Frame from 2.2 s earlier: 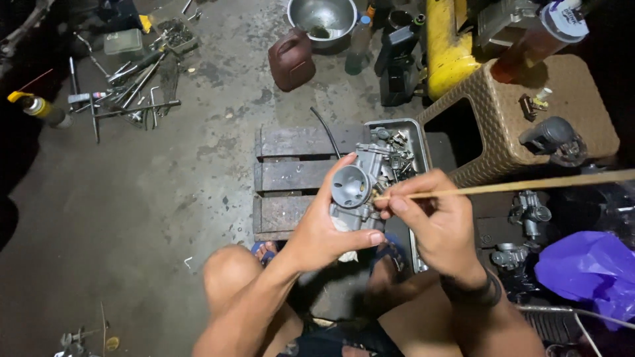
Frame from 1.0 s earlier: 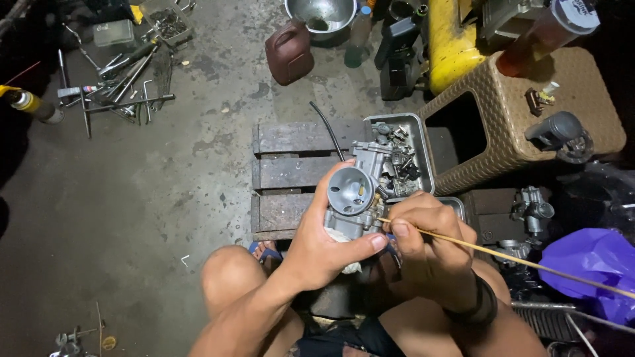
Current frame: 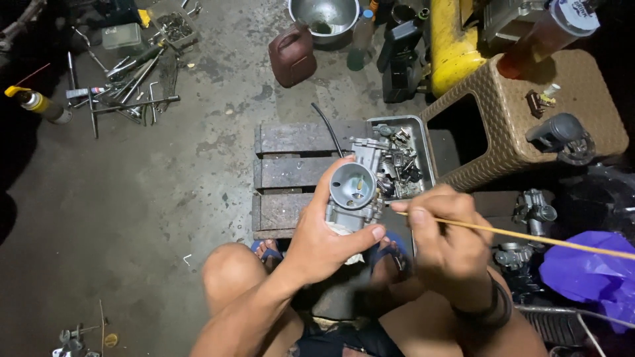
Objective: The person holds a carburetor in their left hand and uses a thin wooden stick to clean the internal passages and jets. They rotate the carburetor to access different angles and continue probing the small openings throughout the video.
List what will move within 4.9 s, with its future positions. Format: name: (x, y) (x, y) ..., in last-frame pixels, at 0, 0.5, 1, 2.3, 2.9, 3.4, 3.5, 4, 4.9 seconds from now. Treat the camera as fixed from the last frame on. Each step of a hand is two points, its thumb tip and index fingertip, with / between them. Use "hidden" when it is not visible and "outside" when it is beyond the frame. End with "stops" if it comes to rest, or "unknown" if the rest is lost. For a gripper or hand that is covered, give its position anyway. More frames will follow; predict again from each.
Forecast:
silver metal carburetor with white rag: (357, 190) (365, 194) (364, 195) (367, 196) (365, 196) (362, 196) (362, 196) (362, 196) (370, 203)
thin wooden stick: (516, 234) (516, 262) (511, 264) (510, 277) (508, 284) (502, 287) (496, 287) (500, 289) (518, 227)
left hand: (383, 230)/(354, 160) (389, 234)/(363, 164) (389, 236)/(360, 162) (391, 237)/(362, 166) (389, 236)/(362, 166) (387, 237)/(358, 165) (387, 237)/(359, 165) (387, 239)/(357, 166) (388, 251)/(362, 170)
right hand: (417, 211)/(413, 214) (407, 220)/(415, 225) (400, 222)/(405, 224) (404, 220)/(404, 222) (399, 219)/(405, 224) (393, 221)/(400, 222) (393, 218)/(400, 223) (393, 221)/(402, 225) (406, 221)/(411, 224)

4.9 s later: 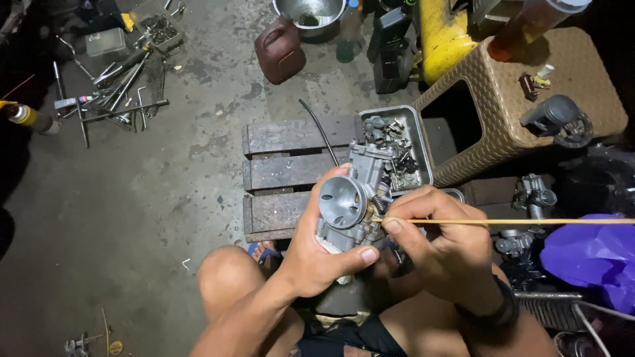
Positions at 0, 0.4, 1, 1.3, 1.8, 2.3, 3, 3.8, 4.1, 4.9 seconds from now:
silver metal carburetor with white rag: (353, 202) (352, 200) (350, 199) (345, 198) (364, 228) (377, 237) (374, 235) (368, 254) (355, 251) (353, 251)
thin wooden stick: (504, 221) (497, 258) (491, 286) (506, 248) (527, 163) (532, 153) (529, 161) (490, 195) (478, 256) (487, 238)
left hand: (373, 251)/(345, 168) (371, 250)/(347, 168) (375, 241)/(340, 168) (372, 240)/(339, 164) (345, 262)/(367, 193) (339, 265)/(384, 200) (342, 263)/(379, 197) (352, 269)/(385, 226) (343, 262)/(371, 234) (342, 266)/(372, 233)
right hand: (390, 219)/(395, 222) (395, 224)/(401, 228) (384, 224)/(387, 227) (402, 211)/(407, 214) (444, 152)/(447, 152) (450, 160)/(460, 158) (463, 171)/(467, 168) (380, 234)/(387, 235) (370, 245)/(368, 243) (370, 244)/(372, 241)

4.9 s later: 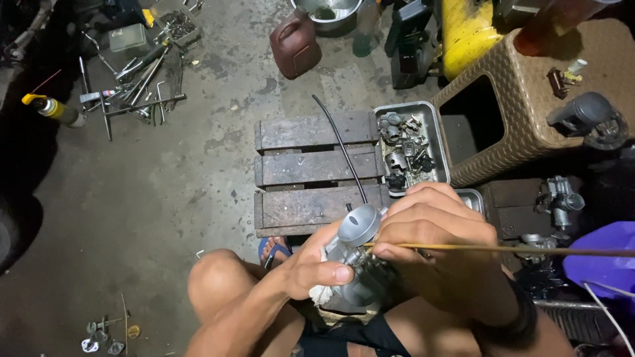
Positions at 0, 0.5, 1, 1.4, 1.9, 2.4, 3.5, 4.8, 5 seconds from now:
silver metal carburetor with white rag: (360, 254) (361, 251) (361, 259) (361, 260) (358, 261) (349, 246) (351, 242) (347, 214) (349, 216)
thin wooden stick: (501, 249) (484, 181) (500, 268) (484, 169) (508, 207) (496, 235) hidden (481, 253) (480, 270)
left hand: (348, 270)/(381, 236) (352, 264)/(379, 230) (344, 270)/(381, 242) (356, 278)/(381, 236) (350, 279)/(381, 227) (352, 262)/(367, 227) (360, 260)/(364, 221) (354, 246)/(351, 193) (357, 246)/(357, 202)
right hand: (376, 249)/(378, 246) (383, 236)/(384, 239) (374, 253)/(378, 255) (368, 241)/(380, 247) (372, 244)/(374, 251) (361, 241)/(363, 245) (361, 232)/(378, 243) (367, 247)/(371, 240) (365, 245)/(371, 240)

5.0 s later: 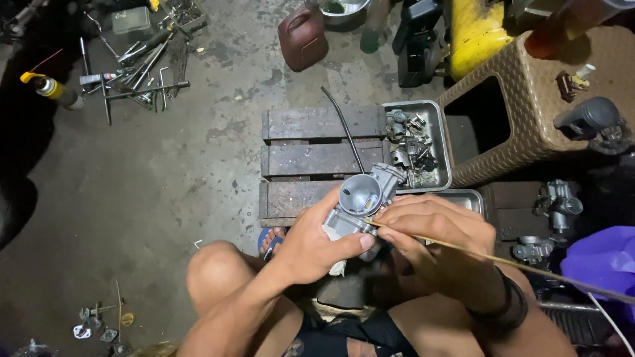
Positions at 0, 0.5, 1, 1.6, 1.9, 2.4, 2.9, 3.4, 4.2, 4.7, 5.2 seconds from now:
silver metal carburetor with white rag: (362, 206) (362, 208) (362, 207) (366, 210) (368, 211) (370, 211) (369, 212) (371, 211) (371, 211) (375, 206) (386, 200)
thin wooden stick: (501, 260) (497, 277) (501, 259) (507, 262) (506, 252) (509, 262) (511, 273) (510, 291) (516, 287) (545, 214) (546, 231)
left hand: (370, 236)/(370, 193) (371, 242)/(367, 189) (372, 238)/(369, 191) (377, 244)/(371, 189) (379, 247)/(371, 188) (379, 247)/(372, 187) (380, 248)/(372, 185) (381, 246)/(375, 190) (382, 248)/(374, 189) (384, 247)/(376, 183) (400, 237)/(358, 181)
right hand: (383, 233)/(389, 229) (383, 234)/(384, 234) (378, 254)/(382, 235) (384, 245)/(385, 237) (382, 258)/(381, 234) (398, 247)/(396, 232) (394, 238)/(401, 239) (394, 239)/(401, 237) (399, 239)/(407, 237) (459, 195)/(471, 197) (466, 200)/(455, 193)

